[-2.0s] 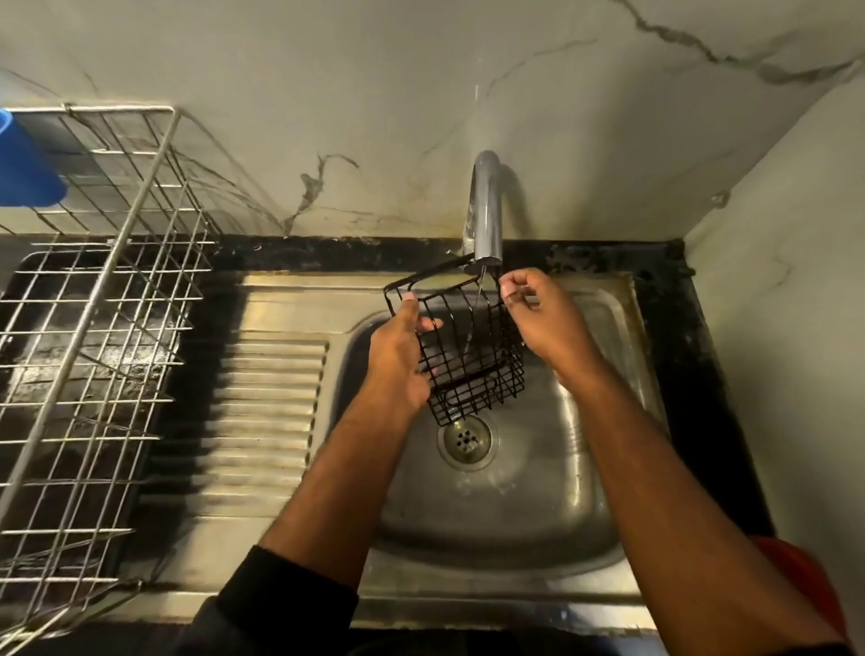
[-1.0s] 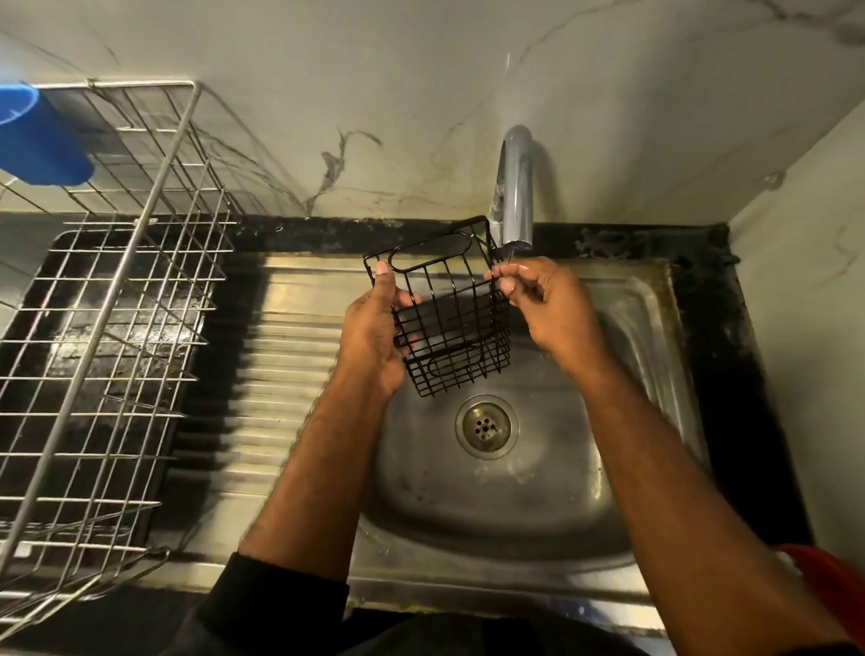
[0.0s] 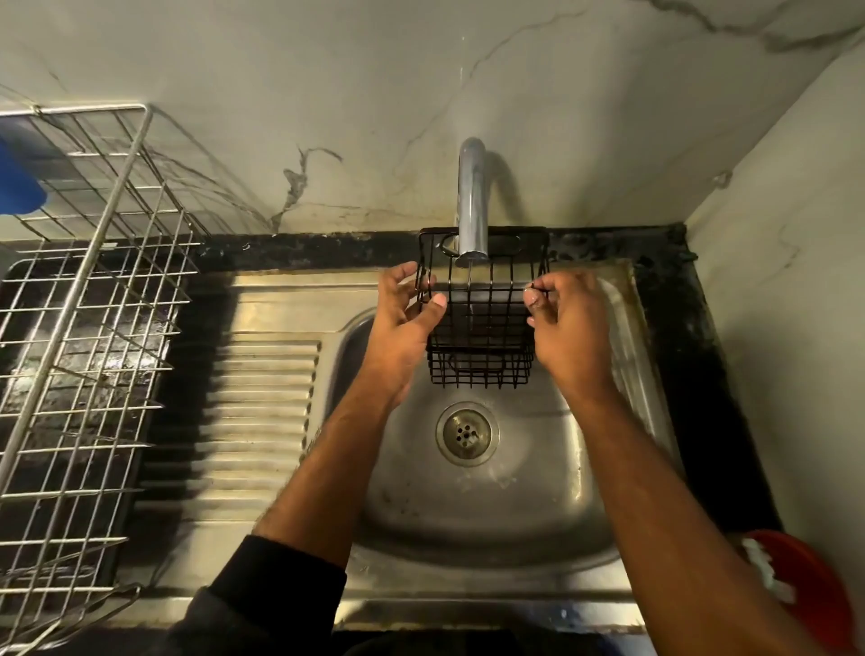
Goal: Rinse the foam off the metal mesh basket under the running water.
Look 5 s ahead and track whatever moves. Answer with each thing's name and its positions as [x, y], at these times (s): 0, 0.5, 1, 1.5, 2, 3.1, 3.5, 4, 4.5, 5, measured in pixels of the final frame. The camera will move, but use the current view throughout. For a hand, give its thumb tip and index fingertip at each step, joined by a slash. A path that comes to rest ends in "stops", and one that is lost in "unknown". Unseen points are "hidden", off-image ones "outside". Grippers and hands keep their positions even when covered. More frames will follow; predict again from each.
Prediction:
black wire mesh basket: [481, 308] [457, 304] [420, 300] [406, 309] [478, 327] [527, 339] [522, 344] [527, 327] [536, 327] [517, 344]
left hand: [444, 303]/[425, 269] [414, 314]/[395, 262] [376, 303]/[351, 268] [346, 291]/[345, 288] [418, 290]/[437, 287] [464, 263]/[499, 276] [456, 275]/[482, 287] [466, 274]/[476, 276] [473, 271]/[484, 276] [463, 305]/[465, 303]
right hand: [529, 291]/[532, 285] [498, 279]/[501, 273] [468, 271]/[469, 268] [456, 264]/[462, 256] [500, 309]/[535, 312] [542, 326]/[569, 350] [537, 337]/[570, 356] [547, 330]/[577, 342] [554, 327]/[578, 340] [546, 346]/[572, 353]

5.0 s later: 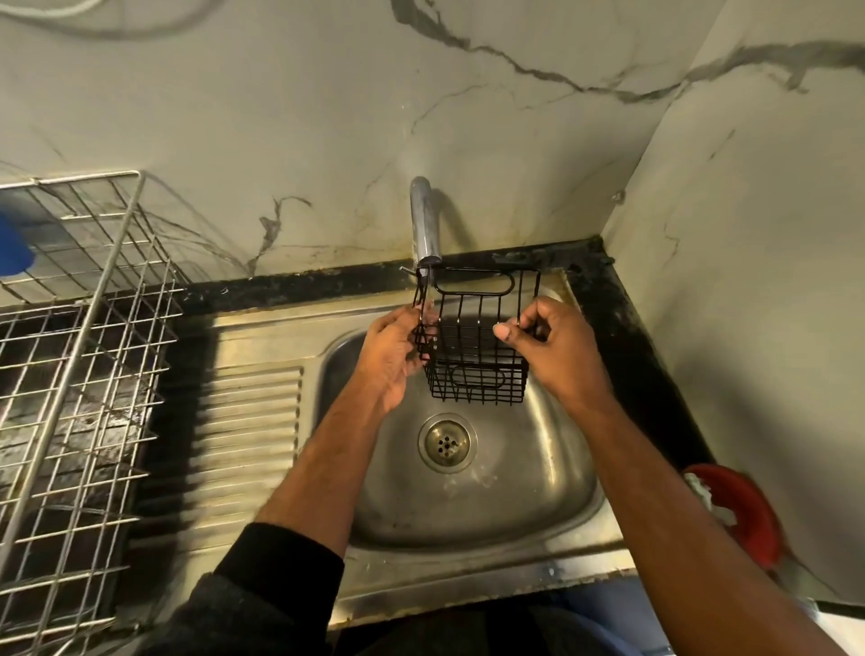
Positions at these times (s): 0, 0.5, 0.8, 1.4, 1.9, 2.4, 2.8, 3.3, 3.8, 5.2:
black wire mesh basket: [476, 334] [447, 357] [411, 363] [384, 350] [374, 334] [335, 345] [355, 350] [394, 352] [396, 347] [362, 361]
left hand: [427, 308]/[429, 310] [412, 347]/[411, 344] [387, 358]/[393, 358] [359, 354]/[386, 341] [351, 368]/[351, 369] [292, 379]/[307, 387] [312, 380]/[339, 377] [351, 355]/[387, 358] [352, 343]/[396, 329] [302, 370]/[358, 371]
right hand: [498, 328]/[519, 332] [481, 321]/[487, 313] [435, 303]/[432, 293] [360, 343]/[368, 280] [345, 308]/[346, 258] [433, 282]/[417, 293] [404, 269]/[398, 276] [422, 284]/[406, 292] [347, 318]/[343, 267] [438, 284]/[420, 295]

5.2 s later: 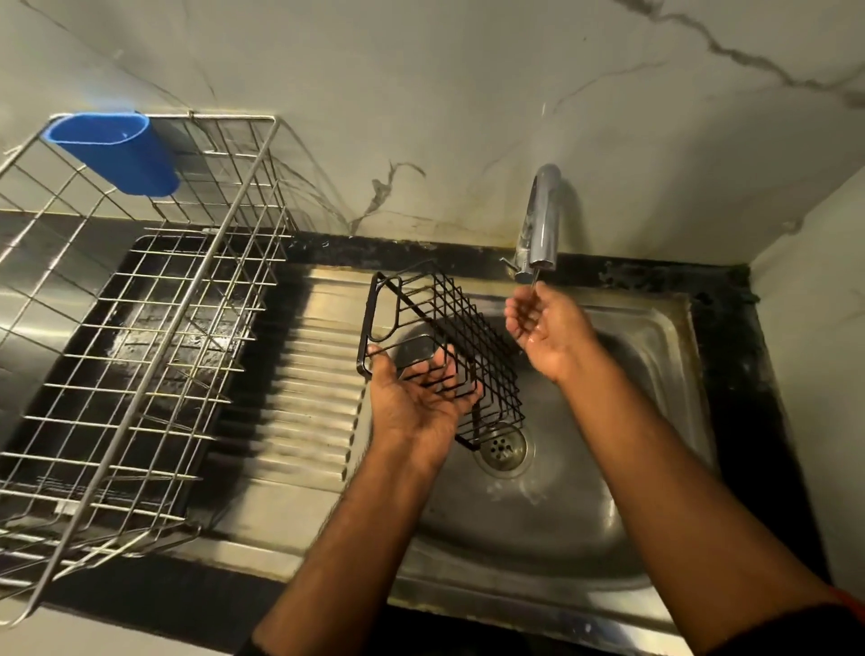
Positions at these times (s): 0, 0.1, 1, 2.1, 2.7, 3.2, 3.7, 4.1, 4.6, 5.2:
black wire mesh basket: [443, 352] [444, 350] [480, 352] [431, 344] [443, 370] [474, 354] [461, 350] [481, 353] [475, 357] [472, 391]
left hand: [383, 346]/[437, 362] [389, 345]/[444, 367] [401, 362]/[453, 375] [349, 395]/[395, 396] [372, 405]/[414, 411] [397, 392]/[443, 399] [388, 391]/[428, 392] [409, 384]/[452, 369] [401, 377]/[461, 376] [436, 360]/[486, 403]
right hand: [541, 286]/[518, 293] [538, 283]/[529, 285] [581, 296]/[555, 299] [529, 317]/[550, 283] [541, 278]/[522, 291] [573, 313]/[570, 300] [560, 302]/[562, 303] [428, 352]/[449, 284] [438, 335]/[450, 275] [541, 273]/[522, 273]

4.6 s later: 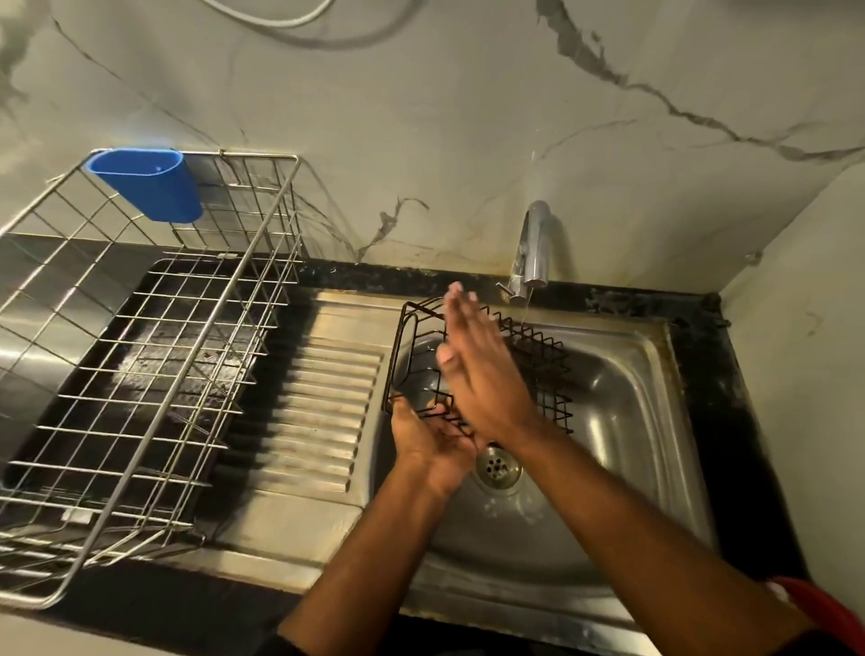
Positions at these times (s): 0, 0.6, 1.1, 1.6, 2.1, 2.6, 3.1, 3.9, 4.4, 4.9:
black wire mesh basket: [476, 368] [472, 401] [510, 390] [532, 422] [519, 402] [522, 410] [538, 394] [595, 415] [580, 410] [523, 393]
left hand: [407, 388]/[463, 386] [439, 372]/[485, 411] [489, 384]/[500, 395] [529, 405]/[523, 428] [527, 452]/[519, 448] [497, 483]/[490, 467] [467, 445]/[479, 446] [531, 393]/[526, 385] [518, 351]/[518, 333] [467, 348]/[459, 321]
right hand: [443, 346]/[453, 294] [533, 296]/[516, 295] [545, 295]/[530, 301] [535, 346]/[526, 361] [561, 383]/[579, 389] [570, 390]/[561, 396] [608, 379]/[604, 359] [663, 423]/[671, 378] [654, 447]/[668, 399] [581, 401]/[580, 390]

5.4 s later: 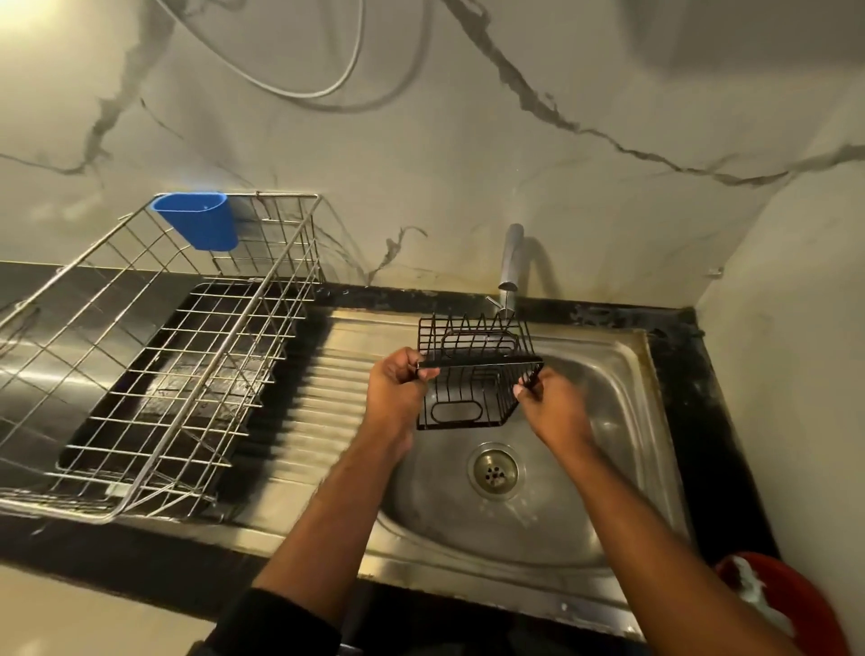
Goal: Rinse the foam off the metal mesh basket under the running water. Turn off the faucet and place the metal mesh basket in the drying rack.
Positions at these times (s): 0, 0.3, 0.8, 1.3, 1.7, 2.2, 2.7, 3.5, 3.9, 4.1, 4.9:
black wire mesh basket: [473, 369] [478, 384] [522, 381] [563, 400] [512, 408] [484, 387] [478, 379] [526, 430] [471, 494] [466, 468] [485, 401]
left hand: [429, 384]/[427, 373] [435, 396]/[437, 386] [490, 410]/[467, 356] [541, 404]/[526, 376] [484, 381]/[468, 377] [446, 366]/[443, 370] [527, 405]/[500, 388] [379, 394]/[393, 400] [391, 462]/[379, 447] [394, 456]/[387, 431] [399, 382]/[404, 379]
right hand: [519, 387]/[526, 383] [532, 382]/[529, 356] [596, 395]/[588, 351] [633, 414]/[628, 373] [571, 392]/[566, 359] [569, 357]/[551, 341] [569, 332]/[547, 365] [637, 404]/[625, 402] [601, 480]/[592, 478] [556, 481]/[588, 473] [595, 374]/[587, 382]

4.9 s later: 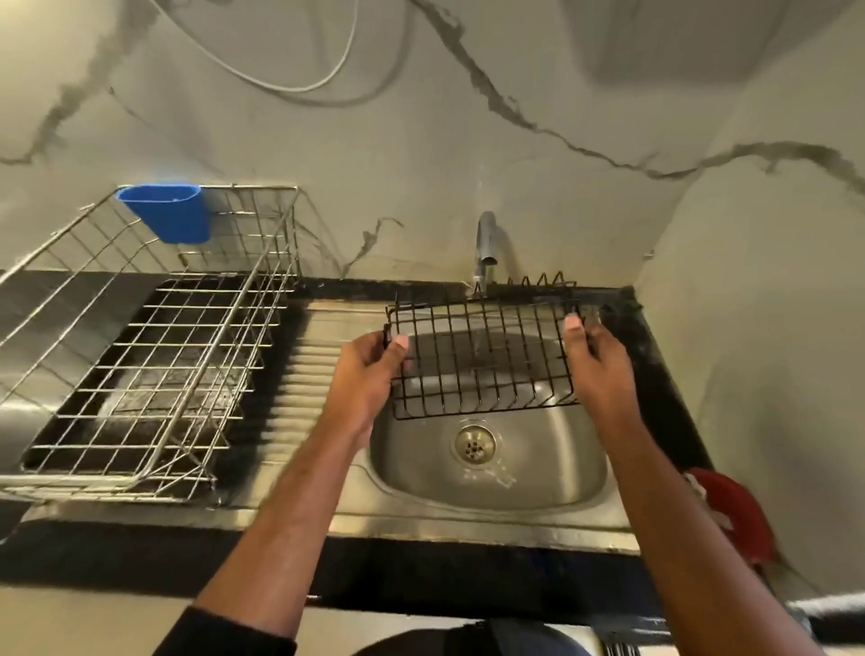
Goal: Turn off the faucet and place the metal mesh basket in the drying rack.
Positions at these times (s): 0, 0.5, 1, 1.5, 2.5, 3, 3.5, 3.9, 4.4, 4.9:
black wire mesh basket: [484, 352] [404, 304] [391, 350] [399, 339] [431, 351] [435, 368] [423, 360] [433, 351] [447, 354] [451, 360]
left hand: [409, 339]/[411, 339] [289, 256]/[317, 294] [310, 308]/[316, 327] [330, 313]/[336, 328] [345, 298]/[367, 328] [376, 316]/[365, 338] [369, 318]/[359, 341] [382, 319]/[376, 335] [400, 313]/[394, 340] [411, 313]/[404, 339]
right hand: [573, 319]/[564, 331] [494, 270]/[484, 287] [464, 313]/[480, 311] [451, 288]/[463, 267] [506, 295]/[498, 311] [509, 309]/[506, 320] [462, 284]/[457, 278] [471, 276]/[462, 283] [480, 281]/[469, 282] [479, 307]/[469, 301]

